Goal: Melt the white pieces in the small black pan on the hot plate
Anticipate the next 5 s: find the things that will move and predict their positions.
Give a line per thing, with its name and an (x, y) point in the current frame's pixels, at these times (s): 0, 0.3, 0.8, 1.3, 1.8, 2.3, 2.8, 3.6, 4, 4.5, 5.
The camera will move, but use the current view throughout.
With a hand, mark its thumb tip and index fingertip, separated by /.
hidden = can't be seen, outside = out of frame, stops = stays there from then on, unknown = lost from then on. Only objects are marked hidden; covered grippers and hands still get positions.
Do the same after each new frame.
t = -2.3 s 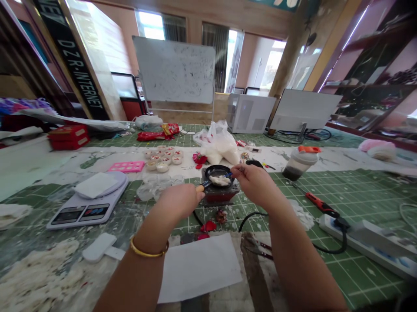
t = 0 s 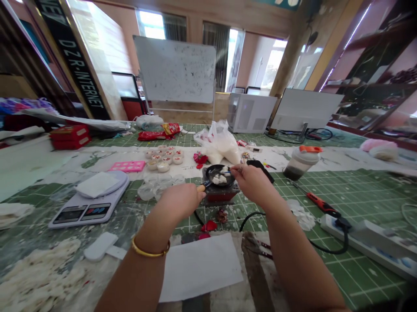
small blue metal spoon: (228, 172) (223, 172) (227, 176) (231, 172) (221, 176) (229, 170) (222, 173) (227, 169) (220, 175) (229, 176) (229, 176)

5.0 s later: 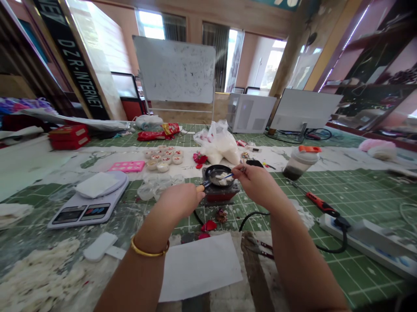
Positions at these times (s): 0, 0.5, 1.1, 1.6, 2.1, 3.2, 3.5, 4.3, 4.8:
small blue metal spoon: (229, 176) (234, 172) (227, 178) (235, 170) (234, 169) (228, 175) (228, 175) (227, 179) (223, 172)

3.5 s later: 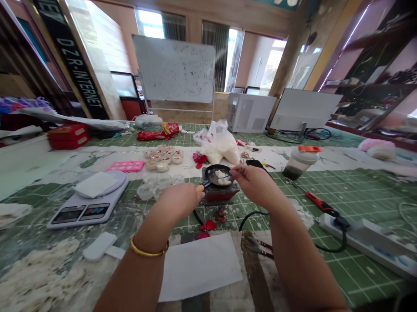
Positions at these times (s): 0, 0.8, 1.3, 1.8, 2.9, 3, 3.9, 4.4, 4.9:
small blue metal spoon: (227, 174) (227, 179) (223, 172) (235, 174) (227, 177) (224, 172) (231, 171) (232, 183) (235, 172)
right hand: (236, 172)/(233, 177) (233, 173)/(230, 178) (233, 172)/(229, 175) (237, 171)/(234, 175) (235, 173)/(231, 177) (234, 173)/(230, 176) (236, 169)/(233, 172) (245, 175)/(240, 181) (242, 171)/(237, 172)

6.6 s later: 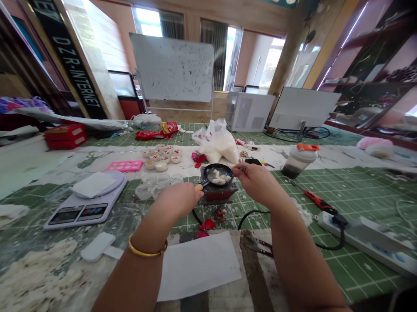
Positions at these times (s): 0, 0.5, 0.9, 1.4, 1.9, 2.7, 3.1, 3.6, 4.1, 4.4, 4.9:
small blue metal spoon: (231, 169) (230, 178) (230, 177) (231, 172) (226, 175) (231, 174) (224, 171) (226, 175) (227, 175) (227, 175) (232, 173)
right hand: (237, 170)/(234, 176) (237, 172)/(234, 178) (238, 170)/(237, 177) (236, 169)/(233, 174) (235, 169)/(232, 175) (236, 169)/(234, 174) (231, 171)/(226, 172) (234, 172)/(232, 177) (235, 169)/(232, 174) (236, 169)/(232, 174) (239, 169)/(237, 174)

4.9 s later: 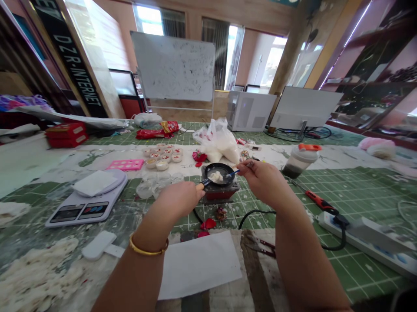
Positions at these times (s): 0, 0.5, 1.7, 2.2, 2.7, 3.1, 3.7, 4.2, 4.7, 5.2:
small blue metal spoon: (233, 172) (231, 170) (231, 174) (232, 169) (231, 176) (233, 173) (233, 171) (226, 176) (221, 171) (231, 172)
right hand: (240, 168)/(238, 173) (235, 168)/(231, 172) (238, 168)/(236, 173) (237, 168)/(235, 172) (236, 170)/(233, 175) (239, 169)/(236, 174) (239, 167)/(236, 171) (232, 171)/(230, 176) (230, 171)/(226, 173) (239, 164)/(236, 168)

